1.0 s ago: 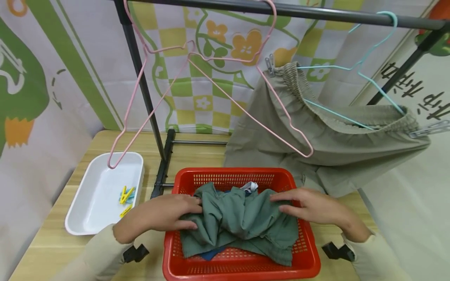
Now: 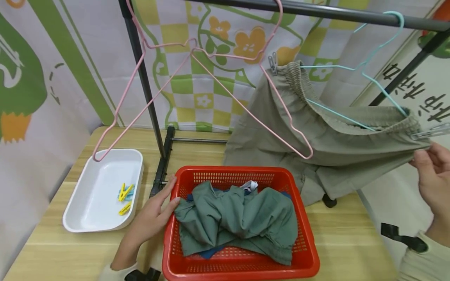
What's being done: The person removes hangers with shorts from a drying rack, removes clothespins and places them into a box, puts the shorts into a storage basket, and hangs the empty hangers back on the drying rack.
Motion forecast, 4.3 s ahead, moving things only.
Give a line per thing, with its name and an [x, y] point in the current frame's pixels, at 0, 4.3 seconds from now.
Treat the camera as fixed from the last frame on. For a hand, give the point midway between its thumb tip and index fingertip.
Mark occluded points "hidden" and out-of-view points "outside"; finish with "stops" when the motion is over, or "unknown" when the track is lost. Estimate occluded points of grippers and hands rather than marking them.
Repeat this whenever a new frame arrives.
khaki shorts: [323, 139] [241, 193]
light blue hanger: [357, 90] [251, 179]
gray clothespin: [273, 62] [164, 185]
gray clothespin: [431, 132] [330, 182]
left hand: [181, 186] [168, 182]
right hand: [420, 142] [324, 188]

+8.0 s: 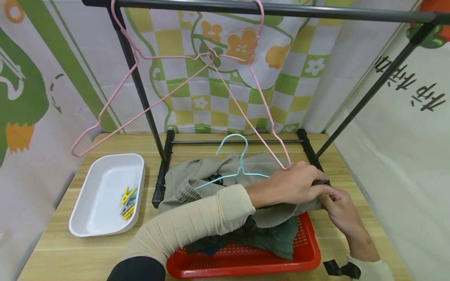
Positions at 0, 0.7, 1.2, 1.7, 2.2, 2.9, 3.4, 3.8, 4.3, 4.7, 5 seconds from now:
khaki shorts: [236, 181] [237, 188] [239, 193] [239, 193] [240, 194] [237, 197] [235, 200] [235, 190] [235, 198] stops
light blue hanger: [240, 180] [247, 187] [247, 185] [247, 187] [249, 188] [253, 190] [253, 191] [271, 178] [254, 191] stops
gray clothespin: [323, 183] [306, 238] [162, 179] [111, 195] [116, 218] stops
left hand: [328, 190] [315, 229] [176, 177] [123, 191] [170, 196] [181, 193] [178, 197] [163, 200] [176, 196] [188, 196] [189, 192]
right hand: [316, 191] [315, 187] [314, 186] [314, 187] [319, 185] [299, 196] [293, 192] [310, 187] [299, 190] [293, 190] [293, 191]

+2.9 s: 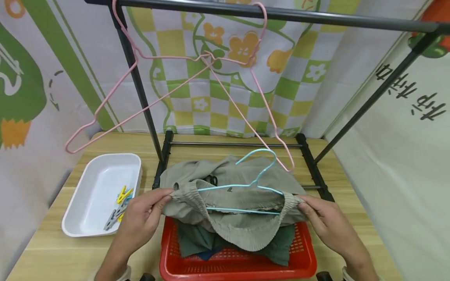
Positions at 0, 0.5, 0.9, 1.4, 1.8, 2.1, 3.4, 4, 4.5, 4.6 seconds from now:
light blue hanger: [250, 194] [251, 196] [269, 183] [251, 196] [249, 195] [248, 195] [209, 183] [240, 190] [256, 188] [271, 187]
left hand: [177, 195] [174, 200] [158, 202] [172, 198] [185, 199] [185, 195] [144, 188] [173, 192] [175, 187] [175, 188]
right hand: [297, 202] [291, 197] [309, 193] [298, 196] [291, 195] [291, 197] [306, 195] [301, 197] [322, 199] [333, 200]

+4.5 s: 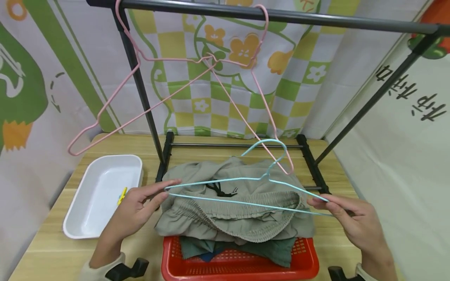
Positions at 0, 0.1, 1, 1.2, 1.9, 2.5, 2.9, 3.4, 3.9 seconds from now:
light blue hanger: [259, 189] [273, 187] [304, 187] [305, 183] [317, 169] [326, 113] [325, 88] [315, 83] [304, 92]
left hand: [177, 188] [177, 189] [190, 199] [191, 201] stops
right hand: [324, 199] [336, 200] [360, 206] [361, 201] [370, 190] [381, 146] [382, 119] [369, 111] [365, 123]

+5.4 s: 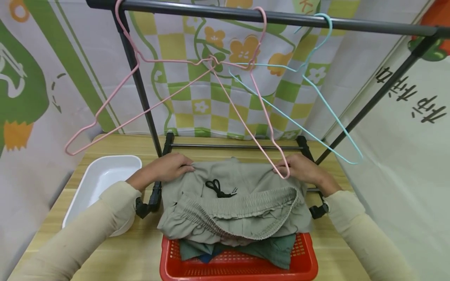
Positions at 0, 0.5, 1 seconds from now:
khaki shorts: [236, 201] [235, 188] [235, 213]
left hand: [193, 169] [197, 155] [219, 213]
right hand: [278, 171] [271, 154] [253, 211]

